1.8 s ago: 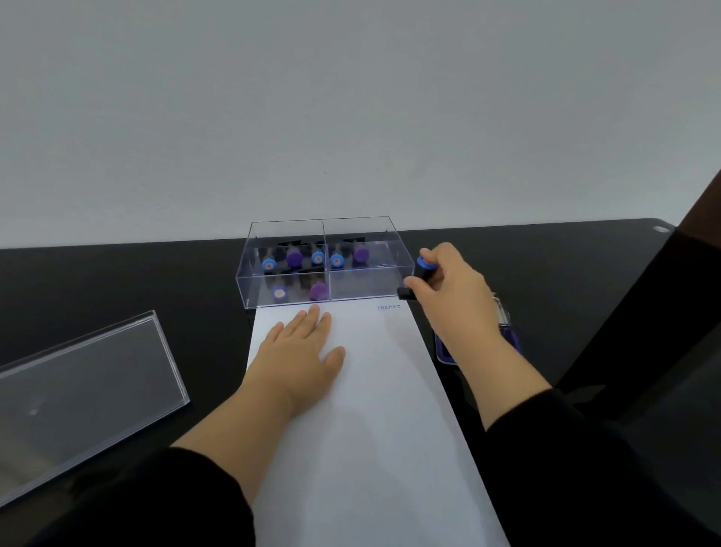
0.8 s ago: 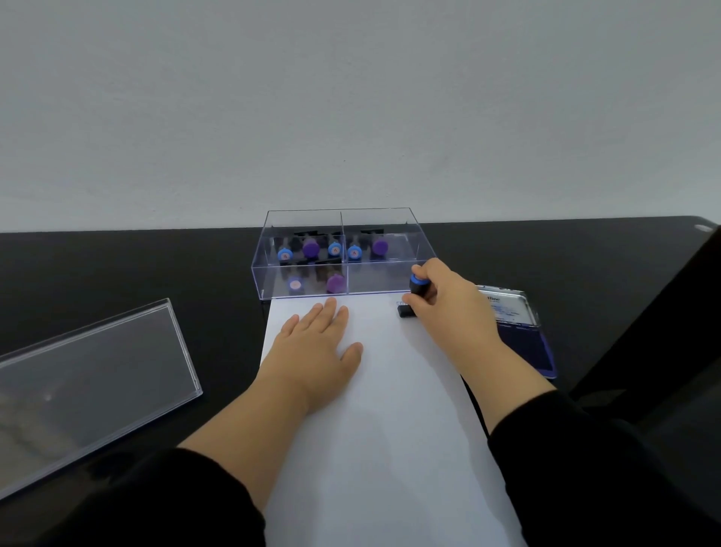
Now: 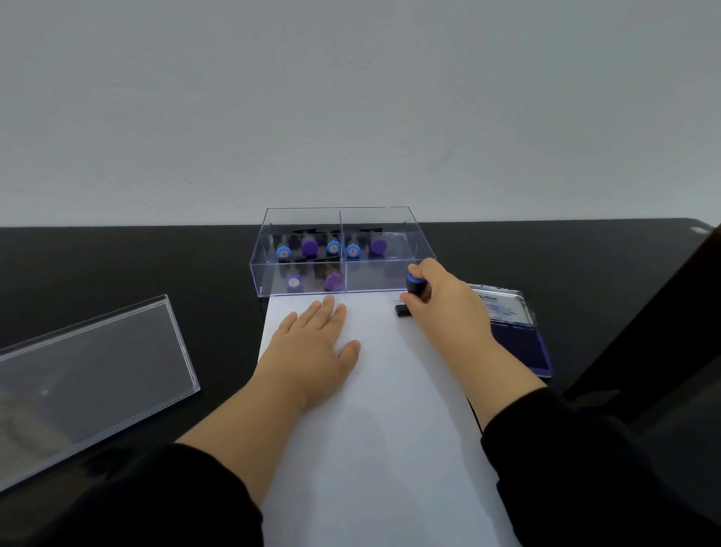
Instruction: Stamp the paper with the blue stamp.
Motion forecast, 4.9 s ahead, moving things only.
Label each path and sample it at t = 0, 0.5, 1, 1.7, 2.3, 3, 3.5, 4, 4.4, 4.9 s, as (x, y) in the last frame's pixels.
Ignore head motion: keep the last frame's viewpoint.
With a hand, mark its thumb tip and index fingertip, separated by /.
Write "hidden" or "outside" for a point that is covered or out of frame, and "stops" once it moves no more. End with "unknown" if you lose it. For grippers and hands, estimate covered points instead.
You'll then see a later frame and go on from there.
blue-topped rubber stamp: (415, 292) (439, 272) (474, 263) (477, 263) (477, 264) (494, 305) (497, 318) (497, 317) (474, 283) (424, 297)
right hand: (403, 289)/(410, 268) (424, 269)/(435, 255) (468, 248)/(491, 239) (472, 249)/(495, 241) (470, 251)/(494, 241) (484, 300)/(489, 279) (488, 313)/(494, 301) (490, 311)/(494, 299) (461, 280)/(472, 264) (412, 296)/(420, 280)

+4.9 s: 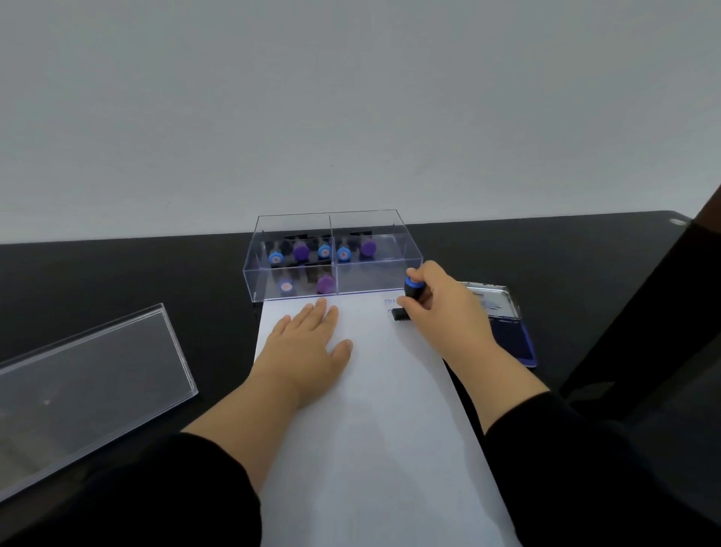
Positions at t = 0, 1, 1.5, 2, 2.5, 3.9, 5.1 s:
blue-topped rubber stamp: (412, 295) (408, 301) (433, 275) (465, 287) (466, 280) (482, 286) (483, 309)
right hand: (401, 295)/(408, 279) (396, 297)/(403, 282) (418, 270)/(435, 255) (451, 275)/(478, 260) (453, 269)/(475, 251) (467, 282)/(483, 266) (479, 305)/(482, 293)

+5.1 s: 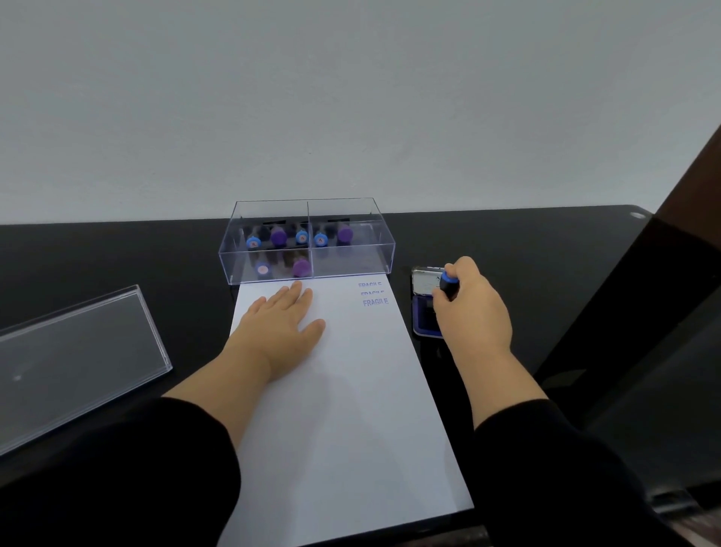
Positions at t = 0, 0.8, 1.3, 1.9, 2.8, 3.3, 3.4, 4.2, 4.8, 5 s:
blue-topped rubber stamp: (448, 291) (385, 287) (382, 293) (383, 294) (426, 260) (451, 271) (456, 275) stops
right hand: (445, 287)/(448, 276) (374, 285)/(383, 275) (371, 292)/(380, 282) (372, 291)/(381, 284) (415, 251)/(433, 237) (440, 258)/(460, 244) (445, 262)/(466, 248) (442, 264)/(466, 249) (449, 267)/(471, 250) (449, 269)/(468, 252)

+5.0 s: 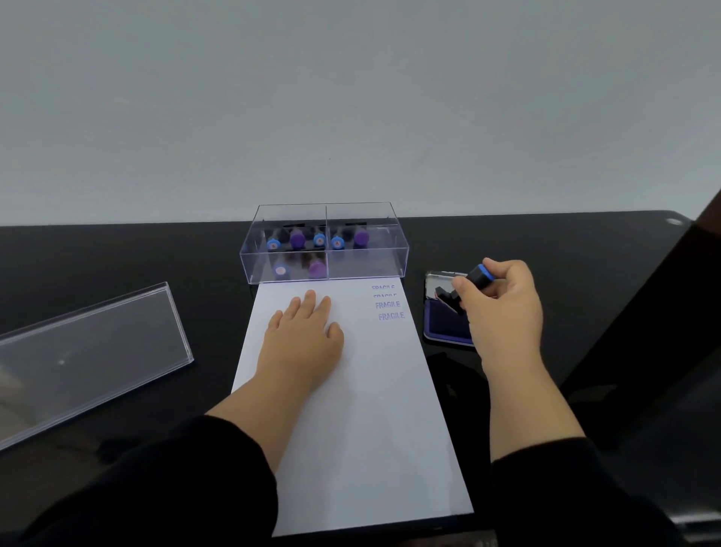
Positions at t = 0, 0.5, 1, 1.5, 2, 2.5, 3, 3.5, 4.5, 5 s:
blue-topped rubber stamp: (470, 282) (465, 294) (464, 302) (463, 302) (454, 294) (404, 304) (399, 309) stops
right hand: (460, 274)/(481, 257) (456, 291)/(464, 282) (459, 299)/(463, 291) (457, 301)/(461, 291) (446, 294)/(456, 282) (393, 305)/(401, 293) (389, 309)/(396, 293) stops

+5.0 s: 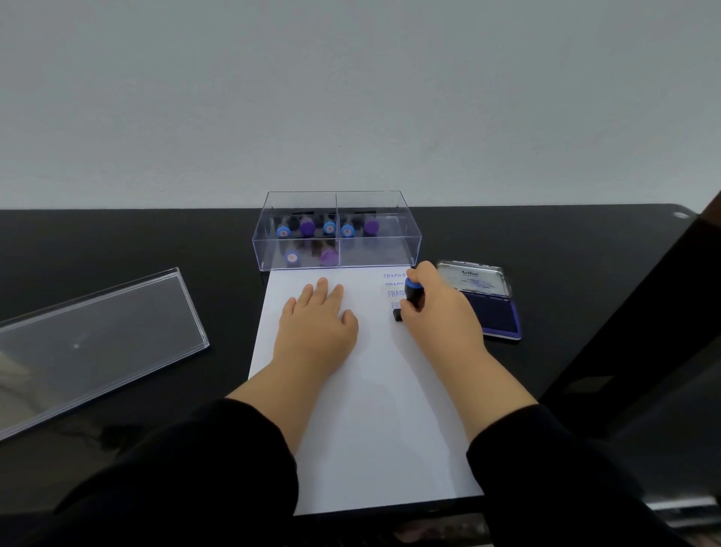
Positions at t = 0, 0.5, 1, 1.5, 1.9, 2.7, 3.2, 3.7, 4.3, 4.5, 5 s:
blue-topped rubber stamp: (413, 297) (413, 297) (413, 297) (413, 296) (428, 277) (470, 259) (475, 262) (474, 261) (461, 257) (463, 253) (419, 183)
left hand: (343, 304)/(336, 276) (343, 305)/(336, 276) (344, 305)/(337, 276) (343, 305)/(336, 275) (343, 305)/(336, 275) (343, 305)/(336, 275) (343, 305)/(337, 274) (343, 306)/(336, 275) (346, 307)/(337, 277) (349, 301)/(343, 270) (344, 211)/(337, 190)
right hand: (407, 294)/(408, 282) (407, 296)/(408, 283) (407, 296)/(408, 282) (406, 295)/(409, 280) (415, 277)/(427, 266) (466, 247)/(487, 241) (468, 250)/(493, 240) (465, 249)/(491, 237) (446, 247)/(475, 231) (449, 247)/(478, 225) (407, 178)/(415, 161)

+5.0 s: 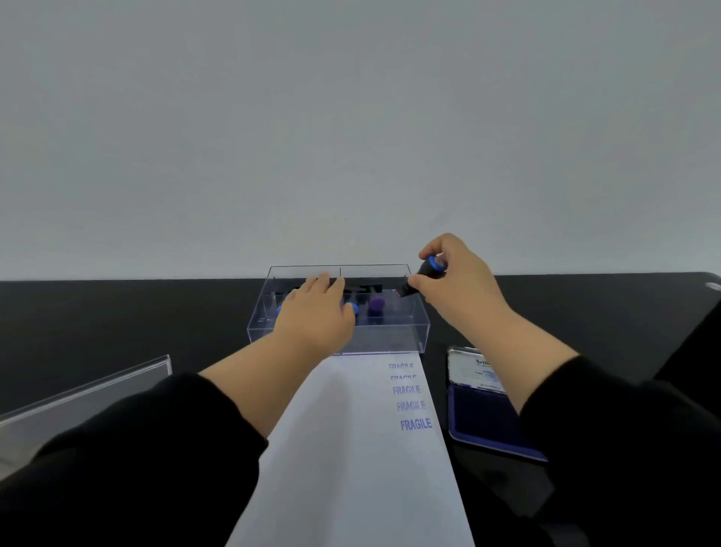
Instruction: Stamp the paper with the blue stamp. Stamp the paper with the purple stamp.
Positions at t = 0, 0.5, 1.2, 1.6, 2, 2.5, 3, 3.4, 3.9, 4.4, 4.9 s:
blue-topped rubber stamp: (425, 274) (400, 299) (393, 317) (400, 326) (405, 332) stops
purple-topped rubber stamp: (375, 301) (375, 301) (375, 301) (375, 301) (375, 301) (375, 301) (376, 300) (376, 295) (407, 255) (483, 313) (527, 396)
left hand: (346, 298)/(339, 272) (340, 303)/(334, 279) (338, 305)/(334, 278) (338, 305)/(334, 278) (338, 305)/(334, 278) (338, 304)/(334, 277) (338, 304)/(334, 277) (338, 304)/(334, 278) (338, 300)/(330, 277) (348, 378)/(339, 337) (347, 438)/(339, 389)
right hand: (411, 270)/(420, 252) (403, 292)/(388, 286) (402, 320)/(403, 306) (403, 334)/(391, 321) (405, 339)/(396, 326) (396, 284)/(389, 283) (364, 288)/(367, 295) (366, 284)/(369, 290) (395, 263)/(397, 258) (486, 322)/(475, 301) (528, 398)/(533, 361)

